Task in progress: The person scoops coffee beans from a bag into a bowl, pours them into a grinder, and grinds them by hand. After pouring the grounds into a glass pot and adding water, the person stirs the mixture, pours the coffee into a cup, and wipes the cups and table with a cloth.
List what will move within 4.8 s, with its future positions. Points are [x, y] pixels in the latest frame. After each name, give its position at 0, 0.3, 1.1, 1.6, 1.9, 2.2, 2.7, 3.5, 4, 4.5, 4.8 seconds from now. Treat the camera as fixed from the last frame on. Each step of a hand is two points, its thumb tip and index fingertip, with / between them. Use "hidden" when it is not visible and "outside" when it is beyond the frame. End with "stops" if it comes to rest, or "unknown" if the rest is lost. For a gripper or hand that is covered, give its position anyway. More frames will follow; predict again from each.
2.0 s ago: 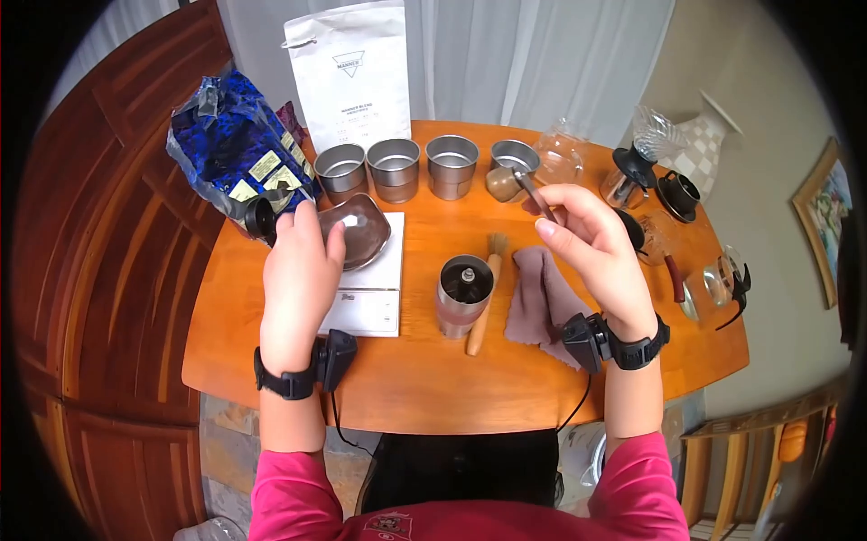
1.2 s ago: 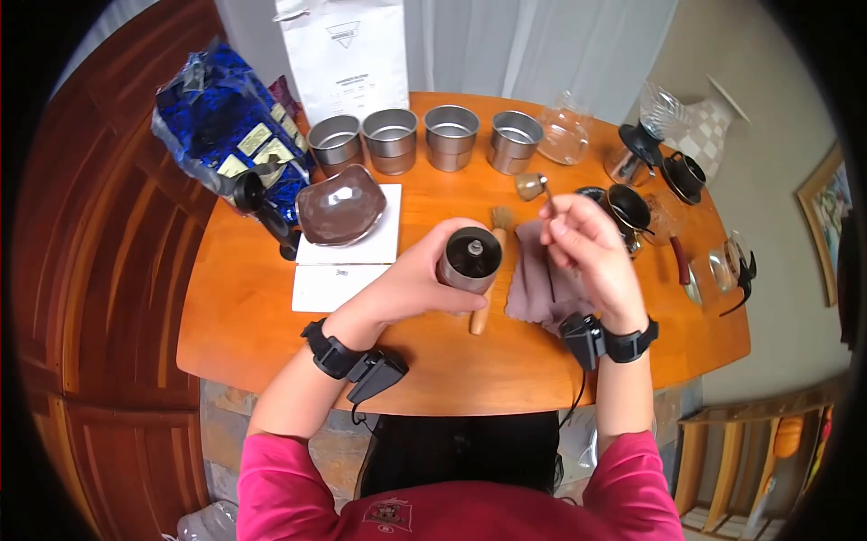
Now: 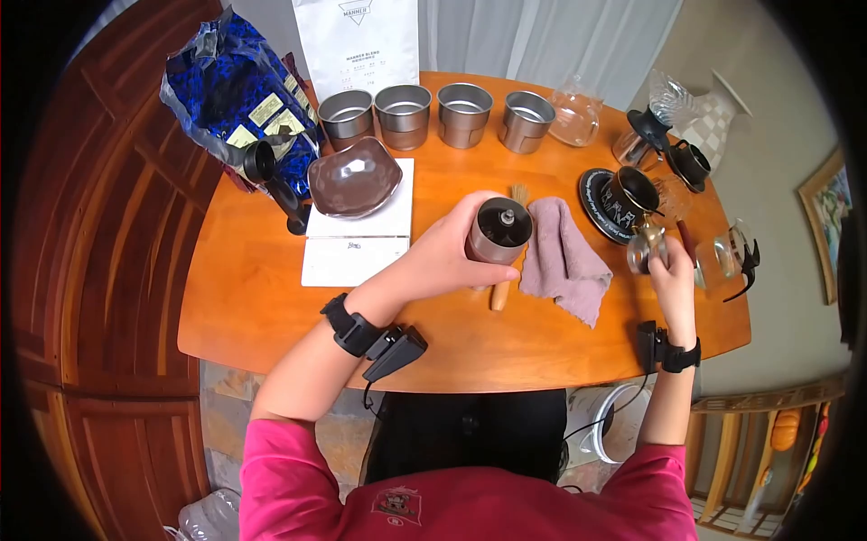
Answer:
steel hand coffee grinder body: [497, 235] [495, 244] [495, 244] [495, 244] [495, 244] [495, 244] [501, 244] [494, 240] [492, 248] [493, 248] [488, 253]
metal crank handle with brown knob: [656, 249] [638, 204] [572, 168] [551, 164] [547, 166] [540, 192] [543, 231] [544, 249] [540, 258] [530, 256] [524, 253]
round steel grinder lid: [641, 254] [605, 214] [539, 189] [522, 188] [522, 183] [514, 197] [512, 215] [515, 217] [517, 222] [511, 225] [508, 230]
left hand: [512, 279]/[509, 206] [399, 226]/[395, 193] [319, 183]/[334, 197] [321, 198]/[328, 208] [340, 209]/[323, 218] [488, 267]/[470, 194] [500, 273]/[509, 200] [495, 274]/[501, 203] [467, 225]/[479, 200] [508, 293]/[503, 209] [502, 293]/[506, 221]
right hand: [652, 256]/[651, 247] [623, 209]/[617, 198] [554, 175]/[547, 173] [536, 179]/[542, 174] [537, 185]/[542, 172] [530, 209]/[538, 187] [532, 247]/[545, 222] [519, 260]/[529, 197] [523, 262]/[523, 201] [524, 270]/[514, 199] [514, 268]/[504, 203]

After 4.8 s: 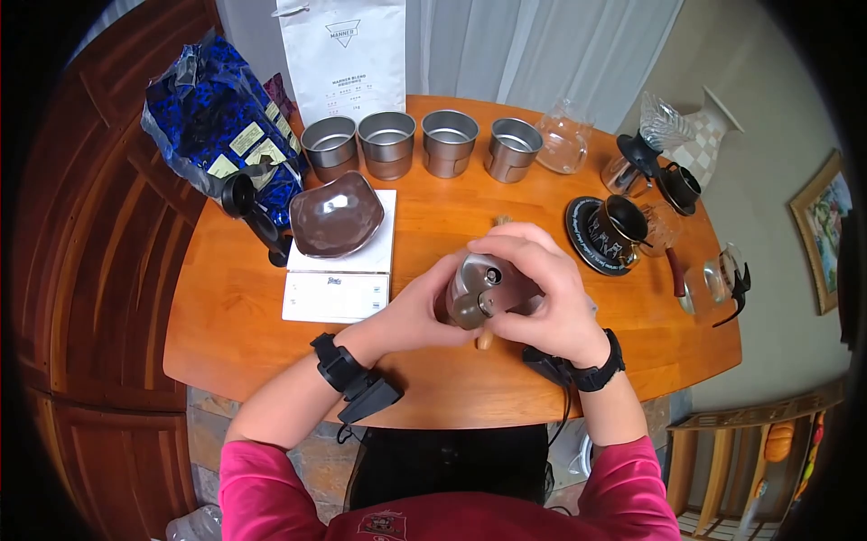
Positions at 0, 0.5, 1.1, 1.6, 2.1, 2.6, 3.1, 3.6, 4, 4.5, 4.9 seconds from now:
steel hand coffee grinder body: [465, 298] [460, 302] [469, 302] [463, 302] [462, 301] [464, 301] [458, 302] [452, 301] [454, 296] [451, 291] [449, 290]
metal crank handle with brown knob: [501, 300] [500, 307] [597, 263] [547, 252] [543, 281] [535, 295] [523, 288] [516, 294] [512, 316] [511, 319] [476, 333]
round steel grinder lid: [485, 276] [478, 283] [479, 288] [475, 293] [477, 294] [478, 295] [470, 296] [466, 295] [466, 290] [464, 283] [457, 283]
left hand: [480, 335]/[486, 261] [483, 338]/[489, 261] [479, 346]/[485, 265] [474, 350]/[484, 268] [474, 351]/[485, 268] [474, 349]/[485, 268] [475, 358]/[480, 271] [477, 339]/[478, 269] [480, 337]/[475, 263] [473, 335]/[475, 261] [464, 335]/[474, 265]
right hand: [491, 314]/[481, 249] [487, 320]/[473, 258] [634, 208]/[575, 232] [581, 206]/[587, 180] [573, 287]/[598, 280] [558, 314]/[540, 285] [555, 312]/[524, 287] [536, 312]/[511, 285] [529, 351]/[511, 304] [573, 372]/[552, 360] [520, 427]/[508, 405]

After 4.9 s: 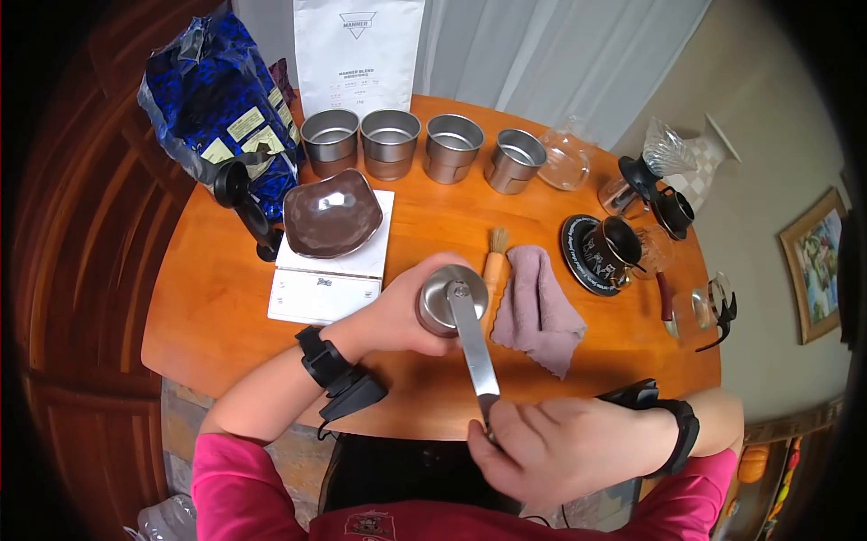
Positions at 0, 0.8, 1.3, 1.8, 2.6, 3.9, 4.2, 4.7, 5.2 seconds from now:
metal crank handle with brown knob: [475, 352] [424, 300] [413, 260] [437, 248] [501, 275] hidden [443, 243] [476, 251] [511, 321]
round steel grinder lid: [454, 296] [460, 289] [467, 295] [476, 305] [456, 297] hidden [471, 299] [468, 305] [470, 297]
left hand: [458, 350]/[473, 279] [469, 347]/[472, 298] [469, 350]/[477, 271] [465, 362]/[479, 286] [461, 352]/[465, 276] [464, 336]/[481, 291] [467, 353]/[472, 283] [462, 357]/[476, 286] [473, 351]/[477, 279]
right hand: [514, 447]/[504, 426] [345, 386]/[332, 367] [349, 222]/[362, 211] [386, 194]/[416, 187] [514, 294]/[523, 268] [320, 329]/[314, 307] [397, 198]/[417, 184] [487, 265]/[481, 232] [518, 353]/[542, 325]

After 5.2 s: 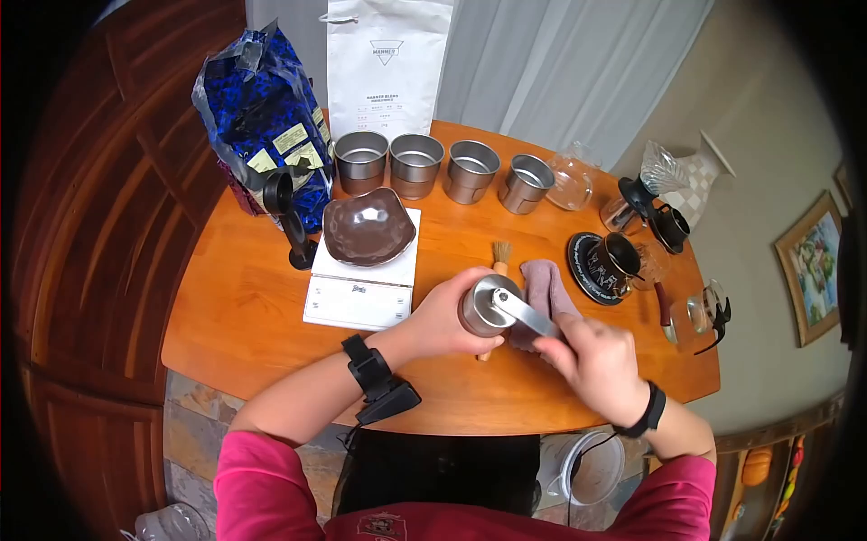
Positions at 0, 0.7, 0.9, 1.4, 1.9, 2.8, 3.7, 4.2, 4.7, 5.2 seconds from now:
steel hand coffee grinder body: [486, 308] [482, 301] [490, 274] [487, 310] [485, 314] [479, 304] [488, 322] [501, 335] [485, 313] [489, 311]
metal crank handle with brown knob: [532, 319] [470, 311] [485, 295] [515, 263] [534, 288] [520, 340] [488, 294] [527, 278] [537, 300] [516, 347]
round steel grinder lid: [496, 300] [490, 294] [493, 271] [498, 304] [494, 307] [488, 296] [496, 316] [512, 332] [492, 306] [496, 302]
left hand: [499, 346]/[500, 285] [499, 334]/[495, 275] [494, 334]/[504, 294] [493, 345]/[503, 290] [494, 355]/[501, 289] [493, 343]/[496, 281] [499, 354]/[509, 303] [502, 370]/[519, 315] [495, 352]/[502, 289] [498, 350]/[506, 289]
right hand: [539, 346]/[558, 322] [395, 375]/[397, 367] [393, 297]/[393, 283] [510, 219]/[526, 230] [549, 299]/[557, 286] [561, 414]/[538, 379] [427, 239]/[427, 230] [538, 283]/[532, 247] [546, 316]/[571, 305] [529, 423]/[519, 394]

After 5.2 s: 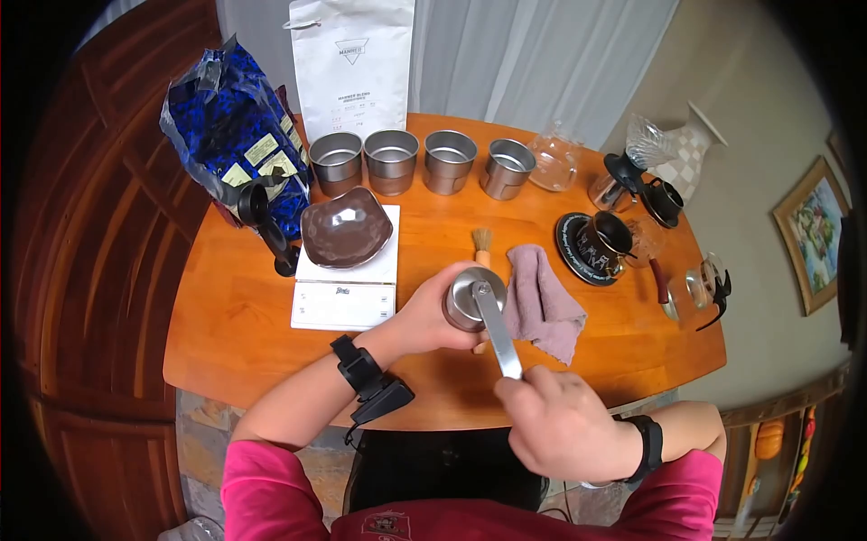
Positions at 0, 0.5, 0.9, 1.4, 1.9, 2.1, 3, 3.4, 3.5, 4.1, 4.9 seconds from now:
steel hand coffee grinder body: [471, 303] [472, 300] [459, 321] [458, 296] [467, 309] [462, 306] [463, 304] [475, 310] [472, 307] [474, 287] [478, 312]
metal crank handle with brown knob: [500, 338] [447, 322] [456, 277] [464, 232] [487, 260] [498, 267] [508, 314] [507, 357] [494, 355] [464, 292] [516, 269]
left hand: [483, 342]/[488, 279] [488, 337]/[487, 282] [480, 348]/[487, 310] [472, 335]/[467, 267] [479, 347]/[487, 284] [474, 343]/[479, 278] [476, 342]/[477, 276] [484, 351]/[493, 285] [482, 349]/[490, 281] [484, 347]/[490, 303] [482, 348]/[491, 287]
right hand: [516, 417]/[502, 388] [387, 396]/[386, 379] [383, 260]/[381, 256] [573, 202]/[575, 205] [505, 272]/[501, 239] [512, 282]/[517, 254] [552, 364]/[554, 338] [540, 426]/[517, 411] [521, 429]/[503, 414] [359, 329]/[353, 317] [522, 228]/[532, 233]

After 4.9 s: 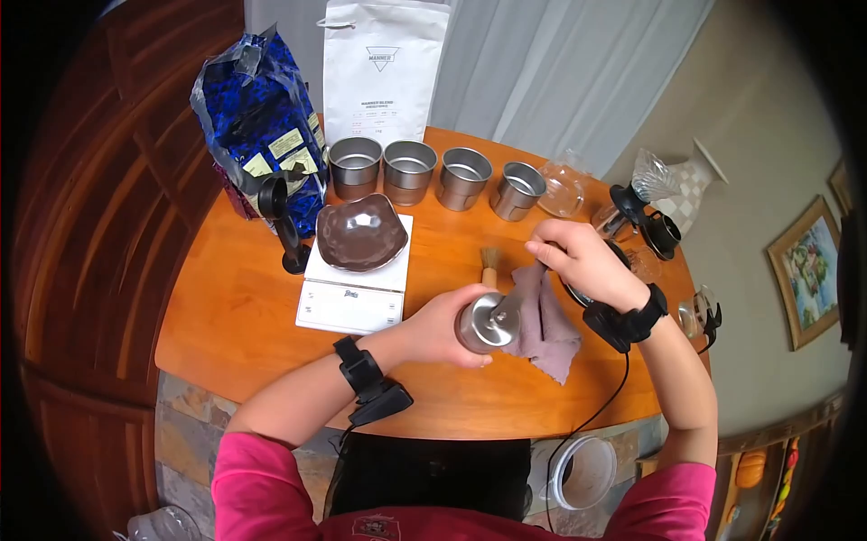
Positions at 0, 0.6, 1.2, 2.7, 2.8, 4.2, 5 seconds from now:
steel hand coffee grinder body: [485, 326] [475, 323] [479, 324] [490, 333] [487, 334] [468, 303] [484, 311]
metal crank handle with brown knob: [523, 288] [528, 306] [497, 367] [516, 284] [513, 282] [491, 343] [473, 311]
round steel grinder lid: [494, 319] [485, 316] [487, 316] [500, 326] [498, 327] [473, 295] [489, 306]
left hand: [486, 361]/[499, 303] [481, 360]/[493, 299] [487, 366]/[500, 301] [492, 371]/[506, 316] [490, 372]/[505, 317] [479, 338]/[480, 275] [490, 355]/[500, 308]
right hand: [535, 250]/[543, 255] [541, 316]/[551, 303] [496, 443]/[483, 413] [508, 241]/[517, 241] [510, 248]/[516, 243] [489, 409]/[495, 385] [387, 359]/[386, 346]

